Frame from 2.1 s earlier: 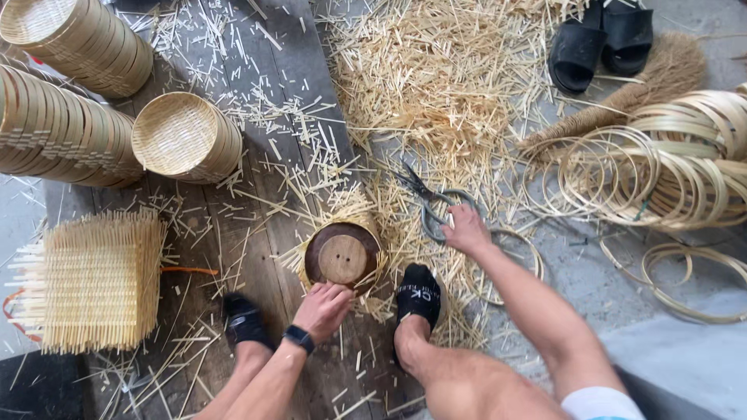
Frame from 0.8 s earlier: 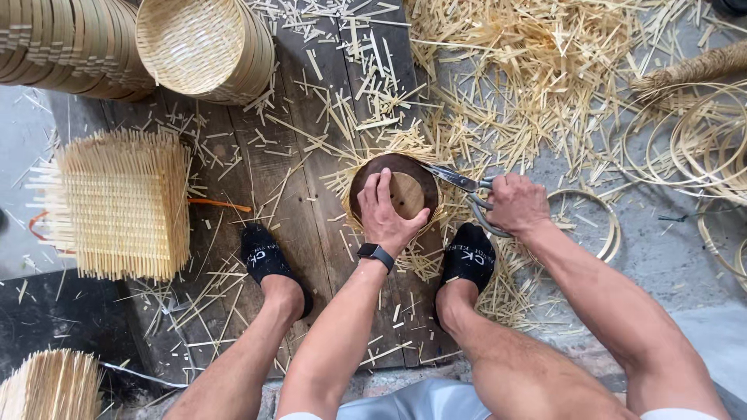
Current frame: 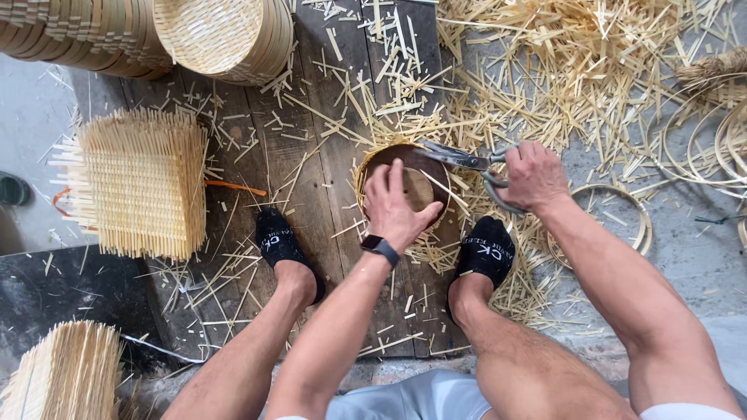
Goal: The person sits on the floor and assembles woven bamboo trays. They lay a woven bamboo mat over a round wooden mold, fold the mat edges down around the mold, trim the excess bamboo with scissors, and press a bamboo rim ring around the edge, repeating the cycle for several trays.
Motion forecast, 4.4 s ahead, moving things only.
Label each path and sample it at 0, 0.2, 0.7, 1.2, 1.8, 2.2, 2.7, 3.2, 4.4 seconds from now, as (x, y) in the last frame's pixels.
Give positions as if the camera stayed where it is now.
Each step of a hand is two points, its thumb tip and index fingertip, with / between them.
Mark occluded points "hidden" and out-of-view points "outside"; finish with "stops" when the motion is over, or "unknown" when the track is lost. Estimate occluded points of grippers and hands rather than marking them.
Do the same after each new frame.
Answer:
large metal scissors: (479, 165) (468, 161) (471, 163) (470, 162) (457, 162) (457, 163) (464, 167) (464, 163) (517, 123)
left hand: (434, 211)/(397, 158) (433, 218)/(413, 162) (417, 231)/(425, 181) (425, 207)/(382, 164) (406, 227)/(419, 175) (422, 222)/(408, 168) (418, 220)/(399, 168) (423, 227)/(411, 167) (382, 144)/(375, 144)
right hand: (489, 174)/(513, 164) (498, 161)/(508, 161) (492, 163)/(506, 159) (487, 170)/(506, 160) (493, 162)/(502, 159) (485, 178)/(502, 160) (489, 172)/(502, 175) (479, 182)/(500, 160) (509, 149)/(537, 138)

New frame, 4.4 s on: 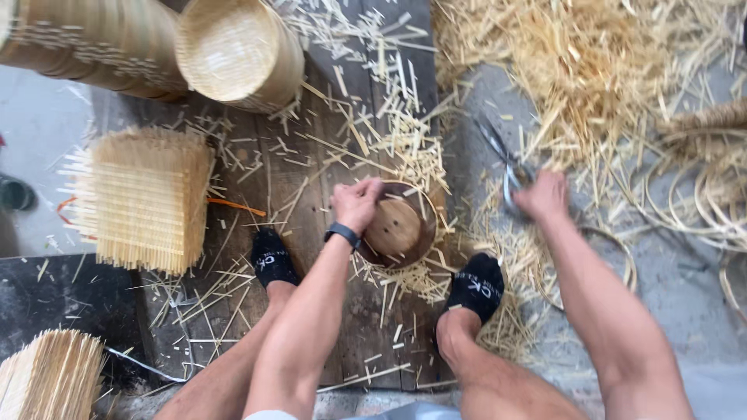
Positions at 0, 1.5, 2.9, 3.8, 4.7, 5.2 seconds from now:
round wooden mold: (394, 224) (423, 223) (470, 242) (480, 244) (424, 216) (394, 205)
round woven bamboo tray: (396, 225) (423, 226) (376, 212) (221, 33) (224, 53) (224, 53)
square woven bamboo mat: (131, 210) (131, 210) (131, 210) (131, 210) (123, 190) (148, 200)
left hand: (381, 177)/(374, 176) (399, 246)/(401, 241) (347, 250)/(344, 225) (245, 82)/(255, 72) (190, 211)/(163, 200) (217, 241)/(217, 236)
right hand: (501, 189)/(527, 181) (452, 237)/(453, 250) (492, 251)/(478, 230) (506, 253)/(498, 229) (473, 210)/(461, 212) (434, 234)/(430, 241)

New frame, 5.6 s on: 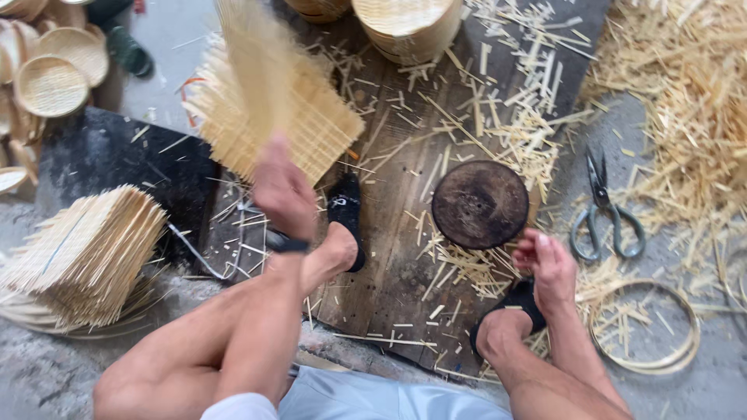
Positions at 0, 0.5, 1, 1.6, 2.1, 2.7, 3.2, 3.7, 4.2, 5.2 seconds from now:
square woven bamboo mat: (257, 70) (490, 211) (484, 221) stops
thin bamboo rim ring: (643, 327) (643, 327) (643, 327) (646, 354) (728, 417) outside (676, 390) (597, 402) (585, 234) (515, 237)
left hand: (290, 173)/(292, 155) (436, 220)/(415, 194) (428, 216)/(422, 202) (371, 178)/(353, 157) (547, 245)/(545, 229) (634, 242)/(639, 255) (716, 252)/(662, 300) (581, 217)/(577, 282) (487, 168)/(510, 180) (465, 167)/(463, 191)
right hand: (542, 237)/(525, 232) (516, 224)/(525, 215) (560, 256)/(582, 251) (706, 353)/(712, 351) outside outside (684, 373)/(701, 372) (570, 302)/(602, 295) (728, 245)/(656, 263) (612, 215)/(606, 257)

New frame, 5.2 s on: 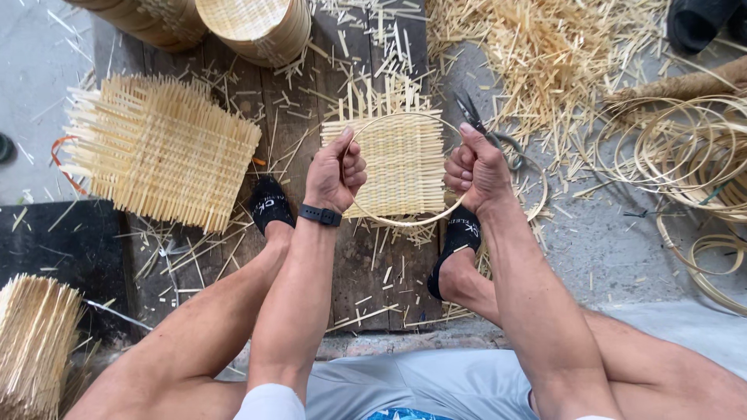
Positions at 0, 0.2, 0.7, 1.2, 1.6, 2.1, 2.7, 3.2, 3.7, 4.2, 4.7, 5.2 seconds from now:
square woven bamboo mat: (391, 163) (391, 163) (391, 163) (391, 163) (391, 163) (391, 163) (383, 162) (396, 149) (385, 165) (387, 170) (387, 168) (385, 156)
thin bamboo rim ring: (405, 169) (397, 163) (382, 163) (385, 170) (387, 170) (389, 169) (387, 173) (396, 165) (389, 176) (386, 172) hidden hidden
thin bamboo rim ring: (509, 187) (509, 187) (509, 187) (509, 187) (509, 187) (509, 187) (509, 187) (509, 187) (509, 187) (509, 187) (561, 216) (592, 225)
left hand: (347, 127)/(353, 148) (337, 132)/(351, 145) (330, 143)/(332, 146) (343, 166)/(338, 162) (348, 173)/(341, 169) (348, 170)/(343, 161) (349, 167)/(341, 158) (382, 124)/(384, 119) (383, 125)/(384, 133) (392, 153)/(374, 142) (377, 209)/(378, 197) (412, 181)/(388, 140)
right hand: (467, 124)/(476, 159) (464, 130)/(446, 155) (436, 154)/(430, 150) (428, 159)/(430, 156) (428, 154)/(430, 152) (430, 153)/(433, 152) (410, 162)/(416, 144) (374, 224)/(368, 179) (391, 132)/(389, 138) (511, 151)/(517, 151) (524, 235)/(529, 229) (480, 183)/(498, 162)

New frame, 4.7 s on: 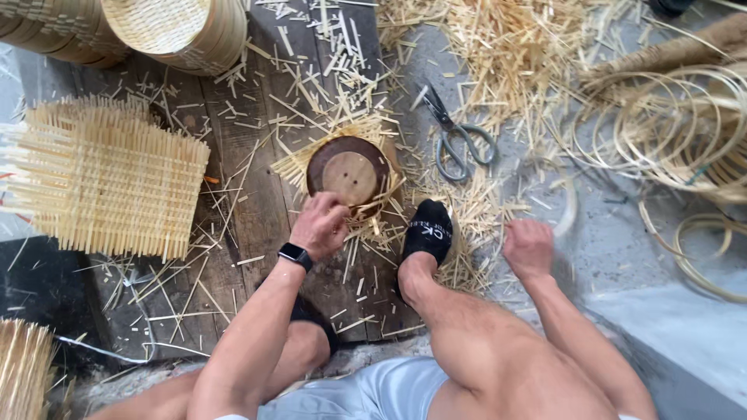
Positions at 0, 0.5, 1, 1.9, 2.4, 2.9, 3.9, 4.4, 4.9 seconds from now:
large metal scissors: (448, 127) (448, 135) (435, 167) (422, 169) (441, 172) (462, 191) (444, 187) (437, 190) (448, 176)
square woven bamboo mat: (347, 173) (342, 164) (359, 162) (362, 169) stops
thin bamboo rim ring: (539, 205) (571, 216) stops
left hand: (343, 215)/(343, 203) (376, 184)/(345, 142) (390, 196)/(357, 143) (385, 197)/(363, 149) (387, 204)/(365, 151) (422, 153)/(426, 131) (437, 196)/(445, 199) (427, 196)/(441, 190) (389, 192)/(336, 150)
right hand: (502, 228)/(508, 221) (453, 175)/(472, 150) (435, 193)/(459, 173) (422, 192)/(445, 170) (444, 198)/(461, 187) (481, 237)/(431, 237) (496, 194)/(472, 198) (467, 221)/(425, 220) (440, 198)/(472, 185)

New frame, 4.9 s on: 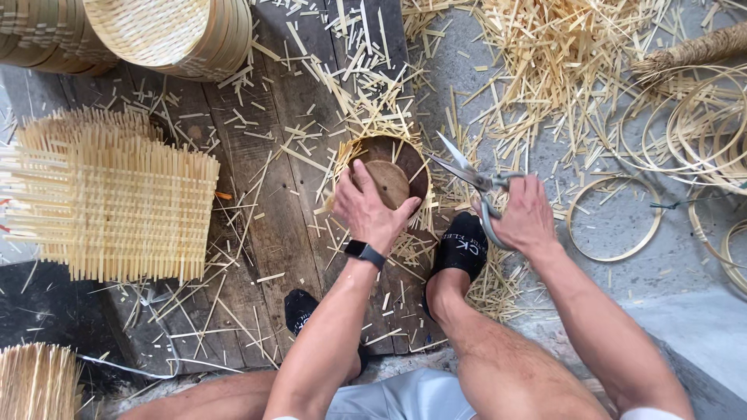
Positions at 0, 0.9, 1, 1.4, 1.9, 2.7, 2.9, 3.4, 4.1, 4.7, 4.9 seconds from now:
large metal scissors: (481, 182) (444, 153) (436, 150) (434, 151) (445, 151) (461, 153) (448, 155) (453, 152) (509, 131) stops
round wooden mold: (384, 180) (388, 185) (387, 184) (384, 185) (378, 181) (390, 182) (395, 183) (389, 184) (388, 190) stops
square woven bamboo mat: (384, 177) (386, 182) (385, 181) (383, 183) (376, 180) (389, 182) (394, 183) (388, 183) (389, 186) (398, 191) (394, 191)
left hand: (414, 199)/(357, 157) (395, 216)/(397, 157) (394, 222)/(400, 162) (401, 207)/(388, 159) (403, 210)/(367, 160) (416, 214)/(390, 151) (415, 215)/(403, 152) (402, 223)/(417, 168) (374, 146)/(361, 136) (397, 140)/(386, 132) (360, 170)/(348, 163)
right hand: (470, 203)/(504, 187) (458, 167)/(489, 152) (461, 157)/(484, 153) (463, 155)/(483, 153) (468, 151)/(485, 149) (475, 161)/(497, 158) (472, 162)/(493, 155) (481, 158)/(496, 159) (505, 161)/(532, 136) (435, 174)/(446, 176) (432, 198)/(438, 199)

